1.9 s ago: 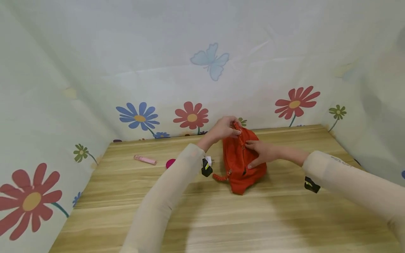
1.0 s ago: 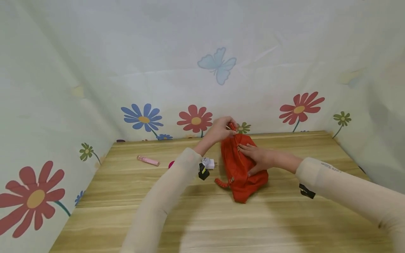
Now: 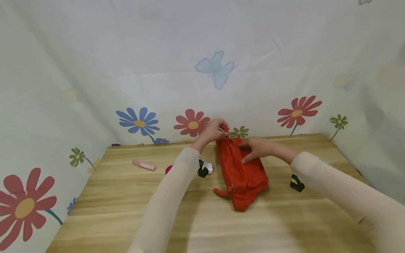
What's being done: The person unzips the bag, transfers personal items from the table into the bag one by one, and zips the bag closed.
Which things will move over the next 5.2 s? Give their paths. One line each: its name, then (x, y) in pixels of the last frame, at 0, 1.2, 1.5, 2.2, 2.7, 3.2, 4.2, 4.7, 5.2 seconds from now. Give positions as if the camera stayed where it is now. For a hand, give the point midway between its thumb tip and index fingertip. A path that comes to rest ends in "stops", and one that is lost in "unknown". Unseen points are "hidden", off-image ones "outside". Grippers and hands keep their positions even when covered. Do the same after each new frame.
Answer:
round magenta case: (168, 169) (168, 169) (168, 169) (168, 169) (168, 169) (168, 169) (173, 169) (173, 170) (189, 161)
left hand: (224, 132) (226, 151) (233, 162) (230, 163) (226, 166) (223, 165) (175, 169) (174, 171) (188, 163)
right hand: (235, 155) (241, 159) (242, 159) (240, 147) (238, 154) (243, 147) stops

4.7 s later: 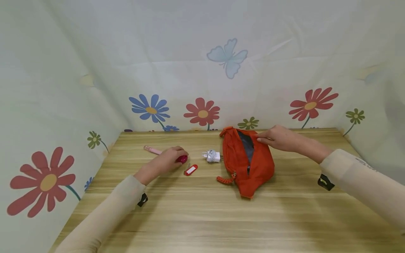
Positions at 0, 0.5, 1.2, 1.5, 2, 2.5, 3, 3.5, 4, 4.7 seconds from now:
round magenta case: (182, 158) (197, 150) (233, 147) (245, 148) (249, 148) stops
left hand: (182, 158) (196, 152) (231, 148) (242, 149) (244, 148) (239, 146) (235, 143) (211, 142) (175, 147) (155, 149)

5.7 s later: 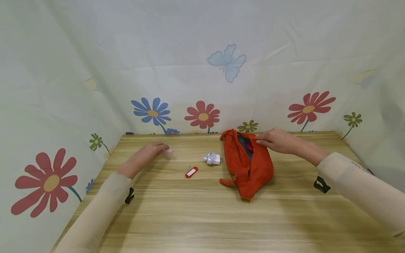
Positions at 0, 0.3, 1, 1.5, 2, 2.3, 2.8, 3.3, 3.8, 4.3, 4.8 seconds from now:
pale pink tube: (166, 150) (180, 149) (230, 147) (240, 141) (243, 144) (245, 149) (243, 146) stops
white charger with wrapped cable: (212, 159) (212, 159) (212, 159) (212, 159) (212, 159) (212, 159) (212, 159) (212, 159) (214, 158) (212, 149) (236, 145)
left hand: (164, 150) (177, 150) (224, 149) (234, 141) (237, 147) (238, 150) (232, 148) (208, 151) (211, 159) (211, 150) (232, 147)

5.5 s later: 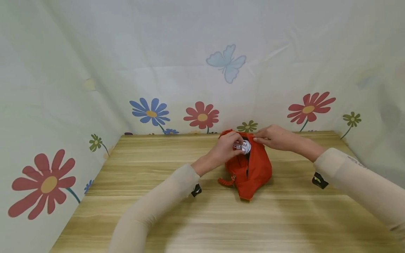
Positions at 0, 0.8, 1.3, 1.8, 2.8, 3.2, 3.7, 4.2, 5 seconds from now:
red key tag with white label: (190, 173) (190, 173) (190, 173) (190, 173) (192, 171) (191, 171) (192, 166) (200, 154) hidden
left hand: (238, 147) (238, 140) (232, 142) (225, 145) (190, 177) (187, 175) (187, 168) (197, 155) (241, 148)

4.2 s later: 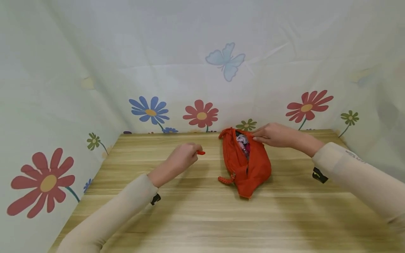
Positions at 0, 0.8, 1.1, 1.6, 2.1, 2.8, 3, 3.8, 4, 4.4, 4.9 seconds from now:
left hand: (196, 153) (240, 146) (245, 150) (242, 151) (240, 154) (237, 158) (235, 157) (223, 129) (222, 132) (221, 127) (220, 123)
right hand: (247, 139) (246, 139) (246, 138) (247, 138) (247, 138) (243, 140) (237, 143) (232, 136) (230, 136) (226, 135) (225, 129)

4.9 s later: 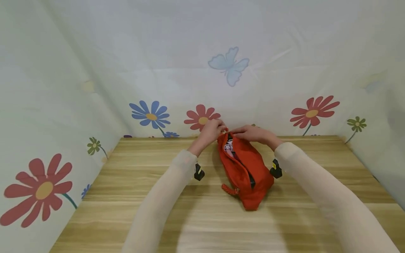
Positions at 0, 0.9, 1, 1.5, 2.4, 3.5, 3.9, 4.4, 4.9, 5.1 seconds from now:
red zippered bag: (246, 172) (250, 180) (251, 181) (250, 172) (249, 174) (245, 166) stops
left hand: (222, 128) (227, 130) (229, 130) (235, 138) (228, 151) (224, 152) (223, 167) (221, 179) (222, 197) (220, 198)
right hand: (227, 134) (231, 138) (233, 140) (243, 133) (238, 151) (234, 152) (233, 152) (234, 158) stops

